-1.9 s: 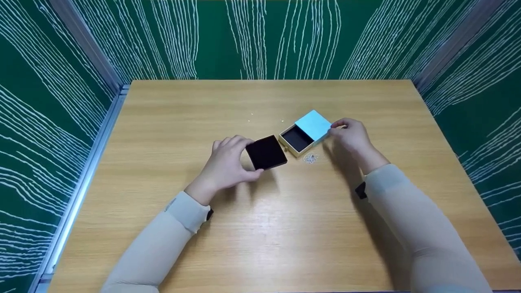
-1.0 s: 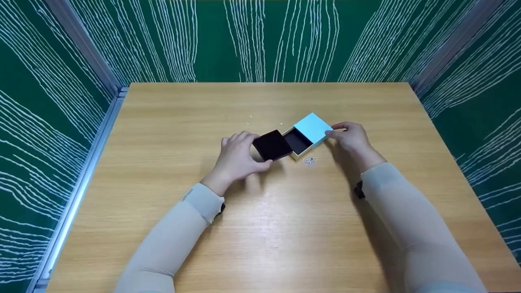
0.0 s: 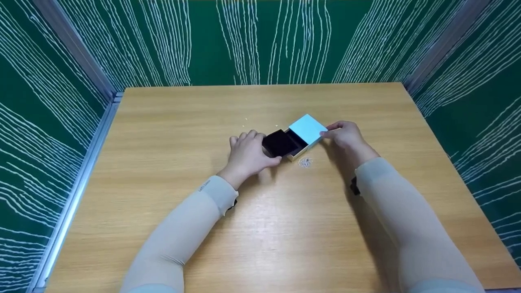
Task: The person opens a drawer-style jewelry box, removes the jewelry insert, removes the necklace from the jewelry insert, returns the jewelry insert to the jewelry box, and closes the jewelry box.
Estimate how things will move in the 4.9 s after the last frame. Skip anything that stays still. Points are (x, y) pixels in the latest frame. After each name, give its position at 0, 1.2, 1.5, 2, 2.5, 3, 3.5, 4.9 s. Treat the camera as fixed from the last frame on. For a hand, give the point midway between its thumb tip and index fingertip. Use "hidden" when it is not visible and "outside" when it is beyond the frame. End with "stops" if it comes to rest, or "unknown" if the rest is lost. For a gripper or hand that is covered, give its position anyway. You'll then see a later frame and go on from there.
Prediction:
black square jewelry insert: (279, 143) (288, 143) (289, 143) (290, 143) (291, 143) stops
left hand: (283, 147) (293, 147) (293, 147) (295, 146) (297, 146) stops

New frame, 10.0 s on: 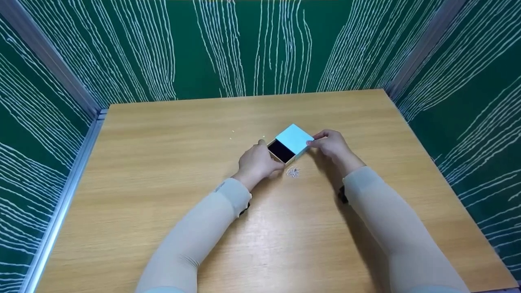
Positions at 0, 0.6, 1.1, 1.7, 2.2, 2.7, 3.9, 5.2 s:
left hand: (283, 150) (285, 151) (285, 149) (286, 149) (288, 148) (290, 148) (291, 146) (294, 146)

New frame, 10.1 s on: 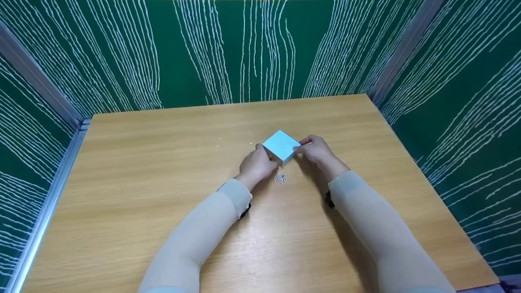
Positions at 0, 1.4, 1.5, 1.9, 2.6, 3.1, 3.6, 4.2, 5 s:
light blue drawer-style jewelry box: (281, 146) (281, 147) (281, 147) (281, 147) (276, 148) (275, 148) (270, 149) (265, 150) (259, 152)
left hand: (280, 152) (244, 175) (242, 176) (238, 178) (238, 182) (240, 184) (239, 188) stops
right hand: (307, 145) (305, 145) (305, 145) (306, 144) (301, 144) (300, 145) (295, 146) (289, 147) (283, 148)

